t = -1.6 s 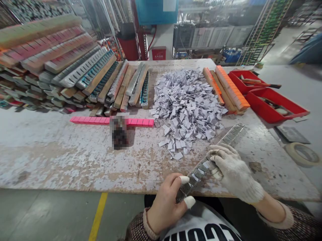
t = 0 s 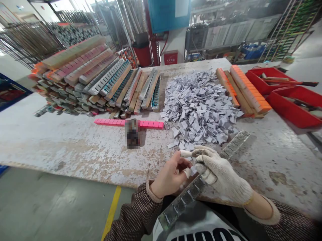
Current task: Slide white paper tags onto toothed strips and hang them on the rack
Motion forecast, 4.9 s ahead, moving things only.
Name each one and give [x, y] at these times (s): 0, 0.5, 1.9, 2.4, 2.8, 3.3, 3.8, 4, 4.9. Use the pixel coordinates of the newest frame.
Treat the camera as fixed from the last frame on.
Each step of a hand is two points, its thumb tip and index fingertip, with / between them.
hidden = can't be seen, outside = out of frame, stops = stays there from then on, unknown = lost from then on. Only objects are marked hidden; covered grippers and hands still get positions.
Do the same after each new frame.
grey toothed strip: [205, 177] [204, 177] [203, 179] [205, 178] [205, 181] [203, 181] [201, 182] [200, 182] [201, 179]
white paper tag: [194, 169] [210, 174] hidden hidden hidden hidden hidden hidden hidden
white paper tag: hidden hidden hidden [209, 177] [225, 207] [211, 197] [209, 177] hidden hidden
left hand: [190, 173]/[192, 160] [192, 197]/[193, 184] [188, 194]/[191, 187] [212, 182]/[196, 188] [230, 221]/[205, 222] [214, 202]/[203, 207] [205, 204]/[192, 187] [206, 206]/[194, 187] [188, 145]/[188, 147]
right hand: [198, 163]/[196, 164] [215, 172]/[215, 173] [211, 173]/[213, 177] [218, 169]/[218, 178] [223, 188]/[212, 180] [217, 187]/[208, 178] [211, 173]/[209, 173] [209, 172]/[205, 172] [227, 164]/[223, 166]

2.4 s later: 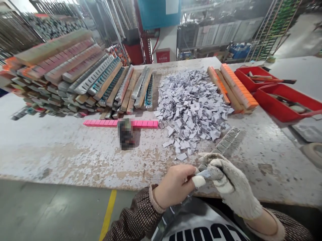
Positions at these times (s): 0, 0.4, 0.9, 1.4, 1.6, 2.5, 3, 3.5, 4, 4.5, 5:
grey toothed strip: [200, 175] [201, 178] [199, 179] [196, 179] [195, 179] [197, 176] [195, 181] [199, 174] [197, 174] [196, 173] [198, 177]
white paper tag: [204, 174] [221, 202] [207, 194] [204, 174] hidden hidden hidden hidden hidden hidden hidden
white paper tag: hidden hidden hidden hidden hidden [184, 142] [197, 165] [208, 182] [203, 189] hidden hidden
left hand: [207, 179]/[192, 186] [226, 216]/[202, 220] [210, 198]/[199, 204] [202, 200]/[188, 184] [203, 202]/[190, 184] [182, 143]/[183, 145] [200, 169]/[190, 174] [210, 189]/[190, 196] [207, 194]/[191, 201] [223, 226]/[202, 224] [208, 198]/[196, 205]
right hand: [213, 166]/[212, 174] [217, 183]/[208, 177] [212, 183]/[203, 175] [206, 170]/[204, 169] [204, 168]/[200, 168] [220, 160]/[217, 162] [204, 160]/[196, 155] [221, 180]/[211, 176] [210, 185]/[201, 179] unknown

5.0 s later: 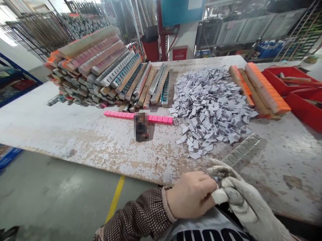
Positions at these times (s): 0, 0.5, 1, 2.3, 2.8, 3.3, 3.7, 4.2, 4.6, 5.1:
grey toothed strip: [215, 175] [207, 181] [208, 180] [205, 184] [216, 171] [213, 172] [206, 177] [203, 184] [203, 182] [203, 181]
white paper tag: hidden hidden hidden [212, 167] [228, 180] [223, 185] [225, 170] [221, 169] hidden hidden
left hand: [226, 197]/[211, 201] [215, 200]/[203, 181] [212, 193]/[201, 180] [212, 170]/[201, 176] [222, 184]/[208, 191] [218, 185]/[212, 194] [213, 190]/[202, 184] [208, 201]/[199, 184] [208, 201]/[200, 185] [193, 153]/[190, 148]

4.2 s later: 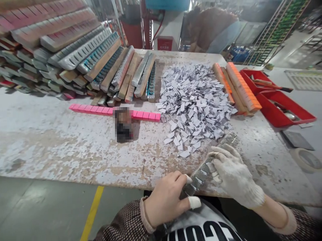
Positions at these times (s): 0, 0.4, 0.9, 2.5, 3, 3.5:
grey toothed strip: [194, 185] [194, 183] [194, 182] [206, 174] [207, 171] [197, 177]
white paper tag: hidden hidden [184, 146] [212, 179] [217, 178] [219, 160]
left hand: [200, 203]/[190, 185] [200, 203]/[190, 186] [183, 152]/[180, 147] [210, 185]/[198, 194] [216, 191]/[205, 184] [202, 199]/[198, 182]
right hand: [212, 162]/[210, 165] [209, 163]/[206, 165] [218, 163]/[220, 164] unknown

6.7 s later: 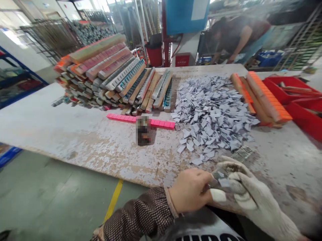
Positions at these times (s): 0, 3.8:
left hand: [216, 195]/[210, 191] [217, 201]/[207, 183]

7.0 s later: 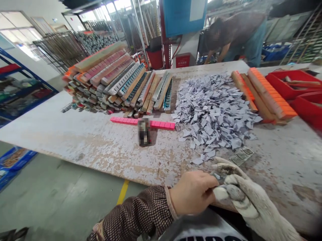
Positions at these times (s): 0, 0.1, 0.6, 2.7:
grey toothed strip: [217, 177] [208, 179] [211, 177] [203, 195]
white paper tag: [223, 187] [240, 171] [235, 160] hidden
left hand: [217, 194]/[211, 196] [216, 197]/[210, 184] [208, 201]/[210, 182] [217, 180]/[204, 184]

